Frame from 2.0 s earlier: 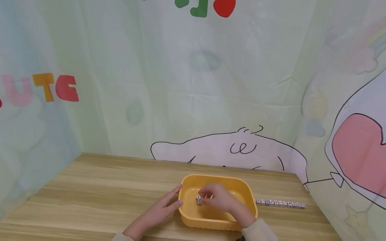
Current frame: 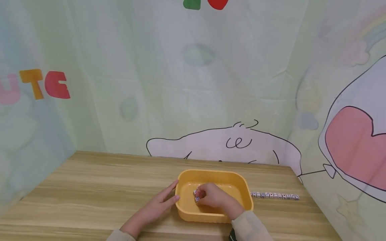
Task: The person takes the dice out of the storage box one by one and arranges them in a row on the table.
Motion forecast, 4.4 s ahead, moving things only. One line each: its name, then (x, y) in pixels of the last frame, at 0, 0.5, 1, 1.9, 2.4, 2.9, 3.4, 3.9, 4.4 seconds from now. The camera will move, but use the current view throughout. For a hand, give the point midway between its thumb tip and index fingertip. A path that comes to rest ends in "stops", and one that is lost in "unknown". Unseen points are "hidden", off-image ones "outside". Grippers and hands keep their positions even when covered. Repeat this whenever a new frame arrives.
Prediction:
small white die: (197, 199) (199, 197) (218, 186) (269, 182) (292, 187) (297, 191) (302, 195) (302, 196) (301, 198)
right hand: (189, 200) (190, 199) (210, 188) (258, 183) (281, 186) unknown

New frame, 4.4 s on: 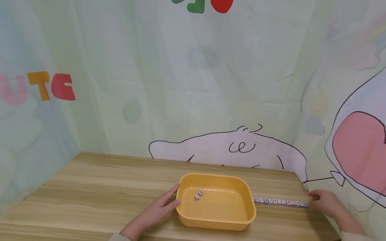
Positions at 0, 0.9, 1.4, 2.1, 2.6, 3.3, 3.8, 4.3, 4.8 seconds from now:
right hand: (299, 197) (248, 174) (219, 179) (194, 186) (190, 189) (191, 195) (190, 197) (189, 201) (192, 193)

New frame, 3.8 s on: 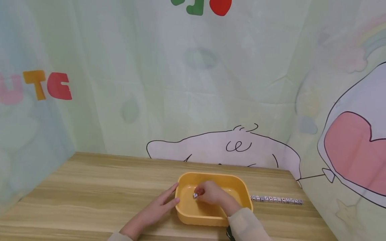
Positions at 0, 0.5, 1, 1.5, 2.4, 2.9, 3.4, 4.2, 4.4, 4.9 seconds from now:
small white die: (195, 195) (195, 198) (197, 191) (215, 182) (266, 185) (291, 190) (302, 197) (306, 200) stops
right hand: (188, 196) (188, 199) (190, 192) (207, 182) (256, 185) (280, 188) (293, 195) (297, 199) stops

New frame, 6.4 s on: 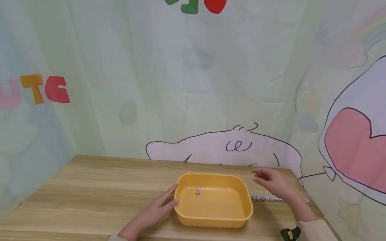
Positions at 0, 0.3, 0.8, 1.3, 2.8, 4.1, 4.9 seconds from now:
small white die: (198, 191) (198, 191) (198, 191) (198, 191) (201, 187) (248, 181) (293, 187)
right hand: (243, 175) (219, 176) (196, 183) (190, 187) (193, 188) (237, 181) (282, 185)

